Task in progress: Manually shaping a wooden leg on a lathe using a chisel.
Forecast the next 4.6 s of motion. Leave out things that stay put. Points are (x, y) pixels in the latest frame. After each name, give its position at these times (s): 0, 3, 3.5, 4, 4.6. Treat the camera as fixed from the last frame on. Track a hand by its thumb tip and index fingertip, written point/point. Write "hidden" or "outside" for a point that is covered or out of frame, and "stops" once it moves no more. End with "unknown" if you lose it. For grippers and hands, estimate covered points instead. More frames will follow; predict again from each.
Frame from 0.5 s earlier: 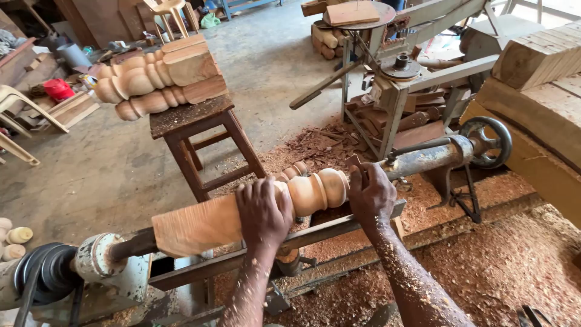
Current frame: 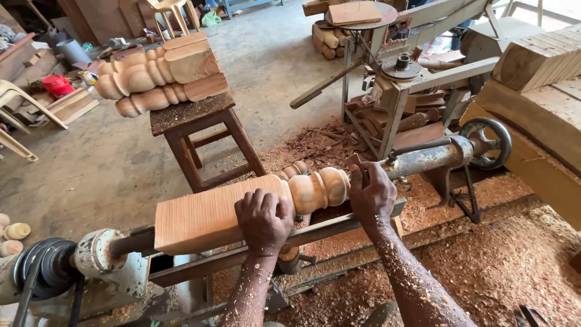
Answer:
turned wooden leg with square block: (250, 209) hidden (307, 178) (286, 191) (258, 208)
small folded piece of brown sandpaper: (354, 163) (363, 155) (365, 152) (366, 153) (361, 159)
right hand: (355, 165)/(361, 169) (366, 158)/(369, 161) (368, 157)/(374, 156) (373, 151)/(375, 156) (365, 162)/(371, 166)

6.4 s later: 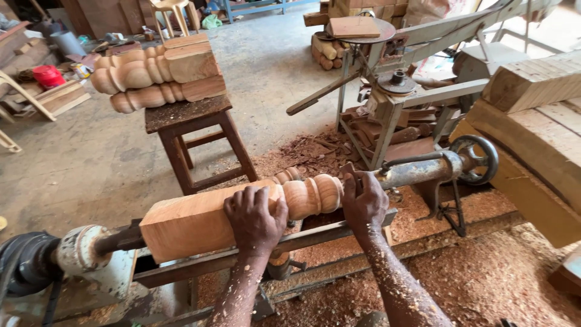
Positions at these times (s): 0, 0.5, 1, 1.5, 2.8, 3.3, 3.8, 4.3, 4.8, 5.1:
turned wooden leg with square block: (241, 214) (264, 202) (282, 199) hidden (321, 193) (322, 192) (312, 193) (254, 218) (246, 224) (244, 223)
small folded piece of brown sandpaper: (349, 171) (363, 166) (371, 171) (370, 172) (366, 170) (367, 172) (373, 171) (339, 193) (300, 218) (264, 219)
left hand: (281, 199)/(265, 191) (285, 183)/(267, 186) (267, 186)/(260, 179) unknown
right hand: (349, 175)/(354, 180) (365, 171)/(366, 176) (374, 174)/(378, 176) (370, 176)/(374, 178) (367, 174)/(371, 178) (369, 176)/(373, 178) (374, 173)/(377, 177) (383, 189)/(388, 184) (300, 230)/(298, 213) (267, 234)/(263, 216)

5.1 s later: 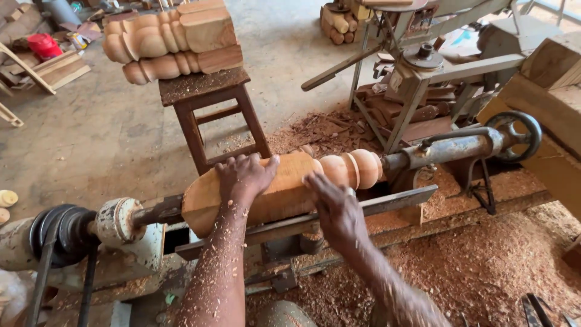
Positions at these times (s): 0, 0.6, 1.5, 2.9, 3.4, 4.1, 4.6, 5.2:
small folded piece of brown sandpaper: (310, 179) (311, 170) (323, 172) (311, 185) (326, 172) (308, 152) (309, 181) (304, 184)
left hand: (277, 157)/(256, 159) (276, 158)/(252, 157) (274, 154)/(251, 155) (272, 153)/(247, 156) (276, 155)/(251, 167) (274, 156)/(250, 164) (272, 155)/(248, 156) (271, 157)/(244, 159)
right hand: (314, 193)/(308, 176) (320, 187)/(313, 168) (326, 177)/(322, 164) (322, 200)/(311, 183) (331, 180)/(329, 165) (317, 170)/(315, 154) (317, 198)/(310, 175) (314, 204)/(309, 178)

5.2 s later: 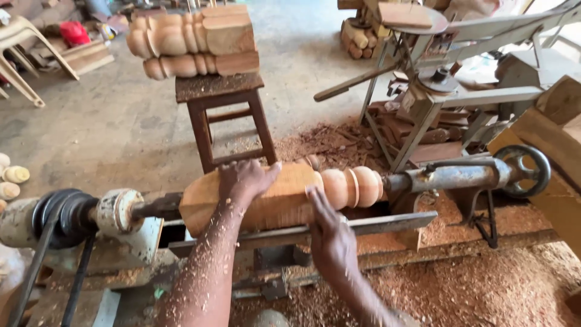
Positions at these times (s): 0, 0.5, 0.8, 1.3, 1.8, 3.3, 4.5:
turned wooden leg with square block: (281, 194) (281, 192) (283, 192) (287, 196) (287, 193) (284, 190) (287, 183)
small folded piece of brown sandpaper: (310, 191) (313, 175) (318, 243) (347, 253) (349, 206) (318, 161) (306, 159)
left hand: (281, 160)/(254, 159) (282, 162)/(252, 156) (282, 161)/(255, 161) (286, 185)/(255, 176) (277, 182)/(258, 188) (268, 166)/(261, 169) (270, 149)/(264, 165)
right hand: (317, 212)/(316, 185) (320, 194)/(314, 174) (333, 263)/(324, 238) (358, 271)/(353, 249) (358, 228)/(353, 204) (329, 187)/(321, 171) (315, 183)/(307, 157)

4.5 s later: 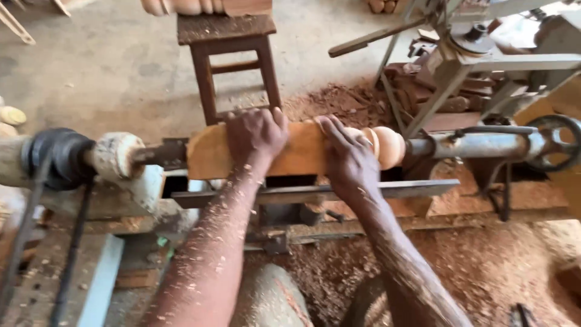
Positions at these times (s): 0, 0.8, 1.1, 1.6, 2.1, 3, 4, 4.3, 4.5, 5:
turned wooden leg with square block: (296, 149) (293, 158) (293, 160) (299, 157) (293, 171) (284, 158) (297, 166) (299, 167) (299, 163) (305, 164)
small folded piece of brown sandpaper: (321, 122) (319, 149) (315, 135) (324, 135) (322, 153) (318, 136) (395, 274) (400, 282) (404, 288) (412, 300)
left hand: (280, 111)/(272, 128) (278, 119)/(271, 127) (277, 123)/(271, 134) (278, 123)/(271, 133) (275, 128)/(266, 131) (267, 133)/(260, 138) (283, 135)/(272, 143) (341, 154)/(319, 142) (326, 134)/(318, 142) (322, 143)/(310, 133)
right hand: (329, 149)/(323, 120) (325, 155)/(321, 131) (322, 159)/(318, 132) (326, 157)/(324, 129) (318, 144)/(316, 123) (335, 156)/(328, 135) (407, 314)/(398, 285) unknown

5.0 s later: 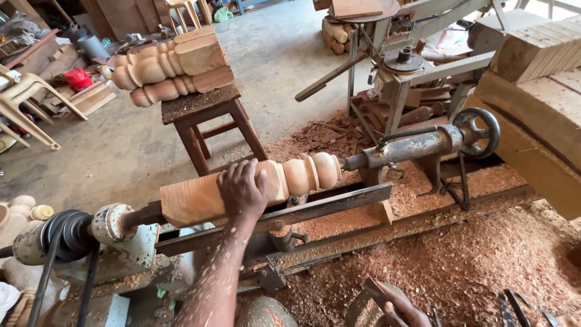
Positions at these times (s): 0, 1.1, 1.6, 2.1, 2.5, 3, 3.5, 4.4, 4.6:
turned wooden leg with square block: (251, 188) (245, 179) (258, 183) (246, 187) (256, 192) (239, 176) (246, 191) (249, 187) (250, 196)
small folded piece of brown sandpaper: (375, 290) (258, 153) (262, 154) (258, 163) (268, 174) (241, 144) (258, 171) (252, 156) (263, 177)
left hand: (259, 168)/(253, 162) (235, 159)/(227, 166) (242, 159)/(233, 163) (238, 165)/(231, 170) (244, 168)/(233, 166) (230, 155)/(222, 160) (231, 164)/(219, 163) (236, 165)/(227, 169) (238, 171)/(229, 177)
right hand: (384, 300)/(378, 279) (270, 176)/(262, 151) (272, 172)/(260, 150) (268, 179)/(257, 156) (267, 185)/(256, 162) (263, 189)/(253, 165) (262, 176)/(255, 154) (261, 179)/(253, 158) (257, 175)/(250, 153)

